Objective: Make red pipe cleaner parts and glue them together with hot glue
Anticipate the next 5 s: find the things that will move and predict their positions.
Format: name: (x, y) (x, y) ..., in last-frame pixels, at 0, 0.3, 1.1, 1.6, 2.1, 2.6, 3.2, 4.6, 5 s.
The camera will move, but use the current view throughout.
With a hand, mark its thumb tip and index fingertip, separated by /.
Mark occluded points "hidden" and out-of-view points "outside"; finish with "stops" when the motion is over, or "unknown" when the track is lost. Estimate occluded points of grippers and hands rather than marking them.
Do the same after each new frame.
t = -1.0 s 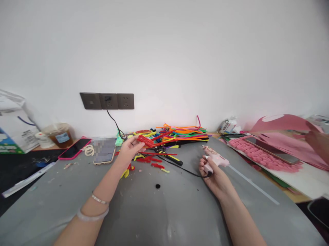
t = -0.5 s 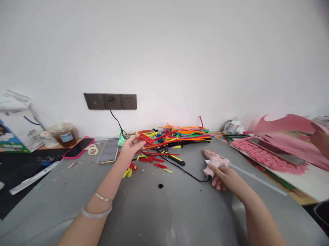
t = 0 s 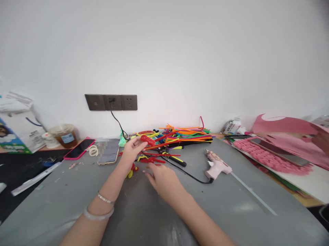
red pipe cleaner craft body: (147, 140) (146, 139) (146, 140) (151, 145) (157, 149) (158, 151) (159, 153) stops
small red pipe cleaner piece: (146, 161) (150, 160) (161, 156) (161, 144) (164, 139) (157, 144) (158, 145) hidden (160, 145)
left hand: (149, 142)/(146, 139) (147, 141)/(145, 138) (147, 142)/(145, 139) (154, 147)/(151, 142) (157, 151)/(156, 147) (159, 152)/(159, 148) (159, 154)/(159, 150) stops
right hand: (148, 173)/(148, 170) (147, 165)/(146, 161) (160, 151)/(154, 145) (165, 141)/(166, 140) (167, 138)/(170, 139) (160, 145)/(161, 147) (161, 146)/(161, 146) (186, 133)/(185, 133) (163, 145)/(164, 149)

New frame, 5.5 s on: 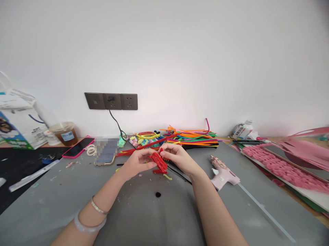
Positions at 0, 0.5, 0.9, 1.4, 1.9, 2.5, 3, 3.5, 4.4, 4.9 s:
red pipe cleaner craft body: (158, 161) (155, 152) (153, 150) stops
small red pipe cleaner piece: (160, 151) (170, 139) (168, 137) (164, 141) (162, 144) (159, 147) (158, 147) (157, 148) (156, 148) hidden
left hand: (158, 163)/(159, 159) (155, 154)/(152, 149) stops
right hand: (160, 153)/(160, 155) (175, 138)/(179, 141) (172, 139)/(172, 139) (167, 144)/(167, 144) (164, 145)/(167, 149) (161, 150)/(163, 153) (160, 150)/(162, 153) (158, 151)/(161, 154) (157, 150)/(160, 152) (156, 150)/(159, 152)

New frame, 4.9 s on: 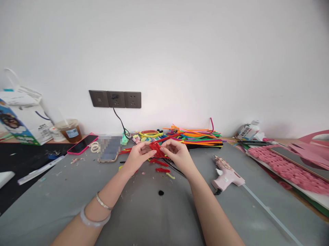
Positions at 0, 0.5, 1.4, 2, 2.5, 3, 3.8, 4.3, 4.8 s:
left hand: (157, 151)/(154, 146) (156, 150)/(153, 146) (156, 150)/(154, 144) (155, 150)/(157, 140) (150, 144)/(151, 137) (151, 145)/(150, 139) (152, 147)/(151, 140) (153, 147)/(151, 139) (155, 149)/(152, 136)
right hand: (160, 148)/(162, 150) (161, 147)/(161, 149) (161, 145)/(158, 149) (160, 146)/(163, 145) (160, 146)/(165, 142) (159, 149)/(159, 141) (160, 150)/(160, 145) stops

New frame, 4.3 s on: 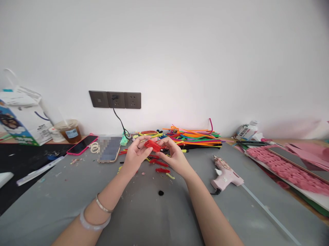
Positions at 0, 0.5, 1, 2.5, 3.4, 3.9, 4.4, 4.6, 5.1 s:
left hand: (153, 147)/(151, 139) (155, 149)/(152, 137) (154, 146)/(152, 139) (155, 149)/(154, 146) (154, 148)/(150, 144) (152, 145)/(148, 142) stops
right hand: (157, 151)/(159, 147) (158, 149)/(160, 147) (162, 144)/(162, 144) (162, 147)/(166, 150) (162, 144)/(164, 147) (169, 140)/(167, 143) (167, 142)/(168, 146) (169, 140)/(170, 146) (167, 140)/(165, 142)

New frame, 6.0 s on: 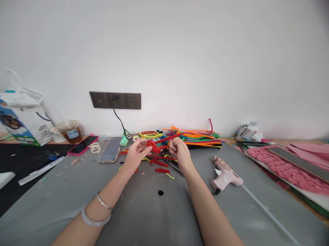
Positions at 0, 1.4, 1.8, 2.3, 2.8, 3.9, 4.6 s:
right hand: (174, 136)/(177, 148) (175, 136)/(172, 143) (174, 136)/(176, 149) (169, 139)/(165, 138) (169, 141)/(171, 143) (165, 142)/(159, 144) (159, 146)/(160, 150)

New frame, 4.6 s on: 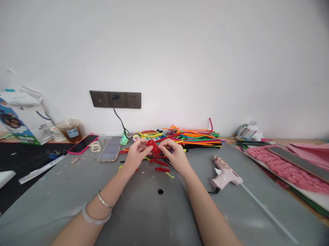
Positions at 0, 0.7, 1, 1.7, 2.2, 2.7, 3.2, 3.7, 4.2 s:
red pipe cleaner craft body: (154, 148) (151, 145) (149, 143) (149, 143) (149, 141) (140, 136) (142, 137) (143, 138) (145, 139)
left hand: (154, 146)/(149, 144) (151, 144)/(147, 142) (149, 143)/(145, 141) (149, 142)/(144, 140) (148, 141)/(143, 139) (140, 137)/(137, 136) (141, 137)/(138, 136) (142, 138)/(139, 137) (143, 138)/(140, 137)
right hand: (160, 145)/(160, 150) (181, 135)/(182, 136) (195, 134)/(195, 134) (162, 141)/(157, 144) (159, 145)/(161, 149) (205, 133)/(197, 145) (159, 146)/(155, 145) (157, 148)/(153, 148) (153, 156)/(152, 146)

